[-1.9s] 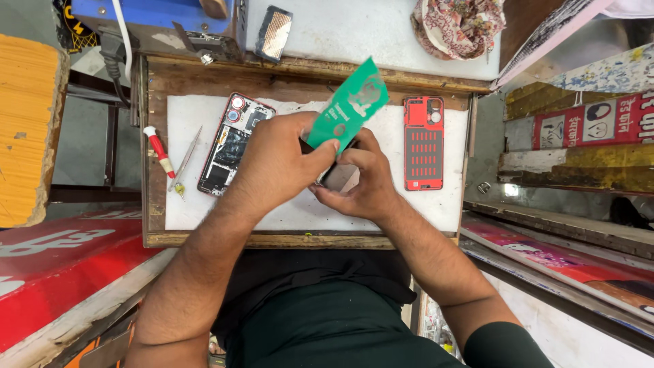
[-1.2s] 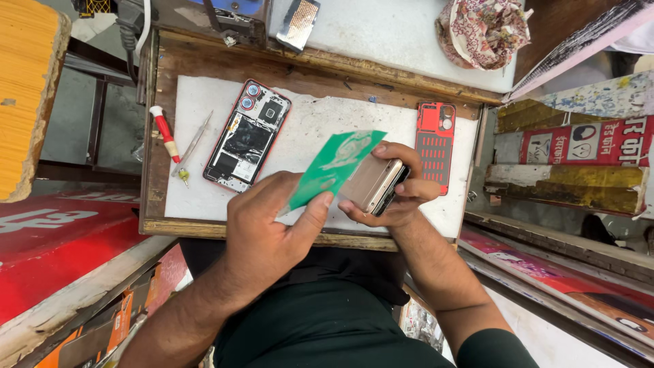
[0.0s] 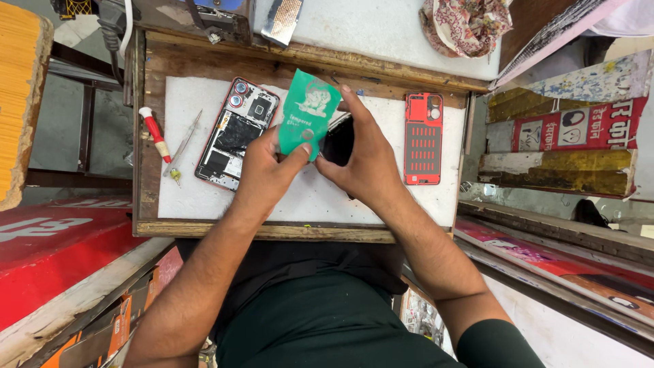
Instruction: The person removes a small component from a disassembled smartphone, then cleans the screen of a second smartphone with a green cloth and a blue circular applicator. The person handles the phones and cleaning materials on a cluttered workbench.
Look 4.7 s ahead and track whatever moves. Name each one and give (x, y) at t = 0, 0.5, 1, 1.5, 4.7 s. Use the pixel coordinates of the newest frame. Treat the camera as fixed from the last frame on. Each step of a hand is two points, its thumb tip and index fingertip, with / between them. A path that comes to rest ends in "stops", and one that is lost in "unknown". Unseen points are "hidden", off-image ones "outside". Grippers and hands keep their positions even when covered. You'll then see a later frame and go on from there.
green plastic card: (309, 112) (327, 102) (341, 111) (368, 133) (368, 133)
black-screen smartphone with gold back: (338, 143) (351, 166) (342, 177) (334, 164) (315, 167)
left hand: (307, 148)/(311, 138) (318, 135)/(324, 132) (325, 136)/(322, 134) (256, 169)/(229, 122) outside
right hand: (317, 161)/(350, 88) (342, 149)/(362, 97) (340, 154)/(357, 116) (358, 142)/(358, 132) (358, 206)/(351, 197)

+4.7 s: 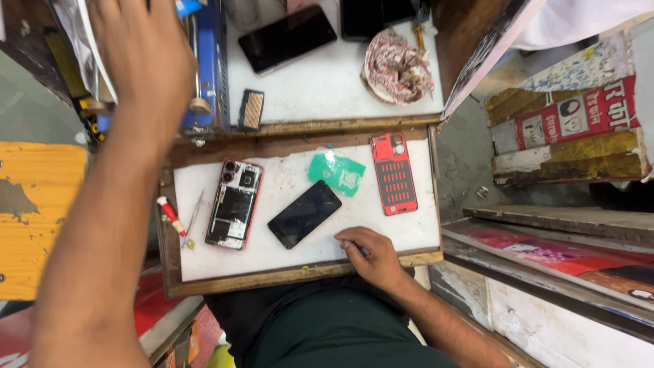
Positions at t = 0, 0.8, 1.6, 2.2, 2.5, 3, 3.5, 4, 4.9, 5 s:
round blue wire spool: (187, 7) (254, 262) (299, 251) (298, 255) (275, 252) (248, 229) (243, 251) (227, 242) (271, 248) (268, 243)
left hand: (169, 15)/outside (259, 264)/(257, 258) (285, 255)/(301, 245) (288, 262)/(299, 252) (274, 260)/(278, 246) (247, 233)/(246, 219) (248, 248)/(251, 233) (226, 234)/(224, 223) (264, 248)/(279, 241) (266, 244)/(274, 238)
right hand: (347, 244)/(340, 236) (347, 224)/(345, 216) (332, 249)/(329, 238) (364, 230)/(362, 232) (384, 218)/(381, 224) (364, 259)/(367, 259) (389, 222)/(388, 221) (420, 231)/(408, 235) (382, 217)/(375, 227) (352, 225)/(347, 225)

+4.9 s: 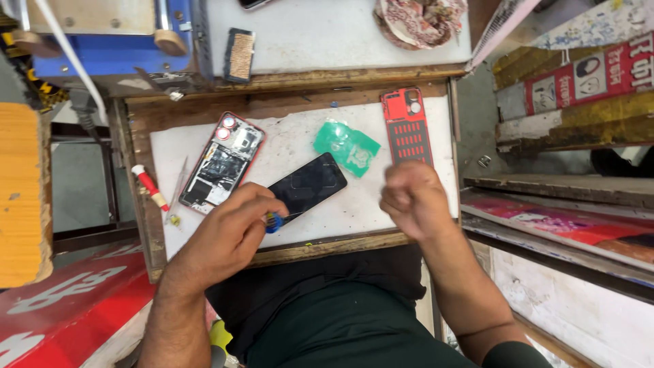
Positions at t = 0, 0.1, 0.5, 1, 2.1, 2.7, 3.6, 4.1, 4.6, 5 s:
round blue wire spool: (272, 221) (268, 215) (276, 186) (284, 158) stops
left hand: (263, 221)/(281, 212) (266, 216)/(275, 210) (311, 170)/(326, 153) (295, 161)/(309, 153) (297, 155)/(306, 152) (298, 154)/(307, 157) (296, 151)/(304, 148) (301, 153)/(307, 152) stops
right hand: (401, 183)/(393, 194) (363, 193)/(358, 194) (373, 153)/(365, 130) (339, 190)/(345, 150) (340, 195)/(344, 160) (341, 195)/(349, 163) (341, 195)/(346, 149) (340, 194)/(347, 158) stops

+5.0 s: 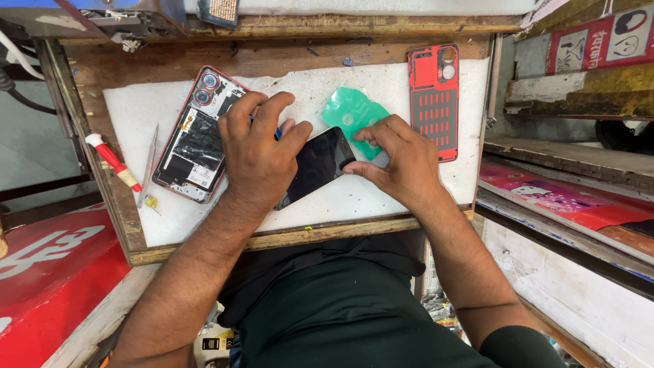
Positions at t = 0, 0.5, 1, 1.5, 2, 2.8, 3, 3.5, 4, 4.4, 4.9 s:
right hand: (344, 175)/(359, 137) (344, 175)/(361, 134) (343, 176)/(353, 123) (345, 175)/(357, 137) (345, 176)/(357, 138) (345, 175)/(358, 139) (345, 174)/(361, 140) (345, 174)/(360, 142) (345, 174)/(366, 147) (345, 175)/(364, 145) (345, 173)/(368, 148)

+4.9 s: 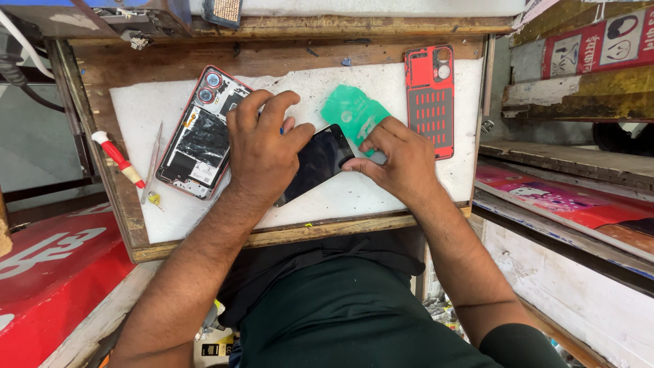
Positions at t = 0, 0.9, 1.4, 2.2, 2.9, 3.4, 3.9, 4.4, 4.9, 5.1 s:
black-screen smartphone with gold back: (315, 163) (316, 163) (316, 161) (313, 161) (312, 162) (331, 166) (321, 175) (324, 178) (325, 169) (327, 165)
left hand: (296, 125)/(304, 133) (295, 127)/(303, 135) (294, 126)/(303, 134) (280, 122)/(288, 133) (288, 126)/(292, 133) (319, 169)/(316, 143) (279, 166)/(280, 138) (289, 175)/(293, 152) (317, 184)/(310, 154) (339, 197)/(322, 151)
right hand: (344, 172)/(367, 147) (345, 176)/(367, 150) (346, 174)/(370, 152) (345, 171)/(359, 147) (343, 169)/(368, 157) (390, 149)/(388, 152) (468, 154)/(443, 155) (399, 160)/(404, 150) (354, 164)/(373, 147) (369, 156)/(385, 154)

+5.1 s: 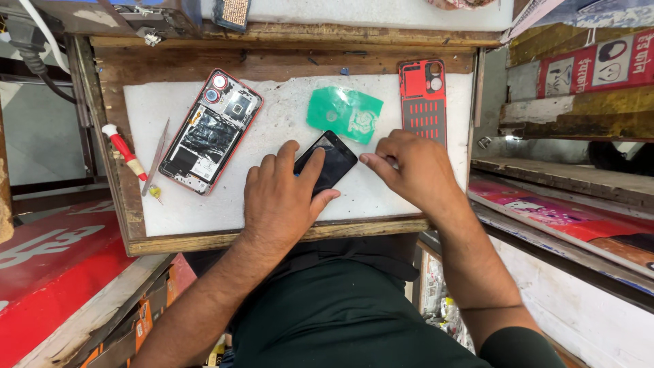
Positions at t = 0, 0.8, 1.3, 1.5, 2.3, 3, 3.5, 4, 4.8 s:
left hand: (333, 198)/(318, 152) (328, 201)/(329, 158) (297, 160)/(310, 147) (297, 163)/(309, 148) (298, 152)/(313, 145) (298, 150)/(315, 141) (294, 153)/(309, 145) (293, 152)/(308, 142) (294, 154)/(309, 138)
right hand: (363, 160)/(379, 159) (400, 179)/(389, 184) (347, 189)/(357, 156) (348, 190)/(359, 158) (439, 144)/(420, 159) (350, 189)/(352, 146) (349, 184)/(373, 172) (356, 194)/(373, 187) (343, 177)/(359, 155)

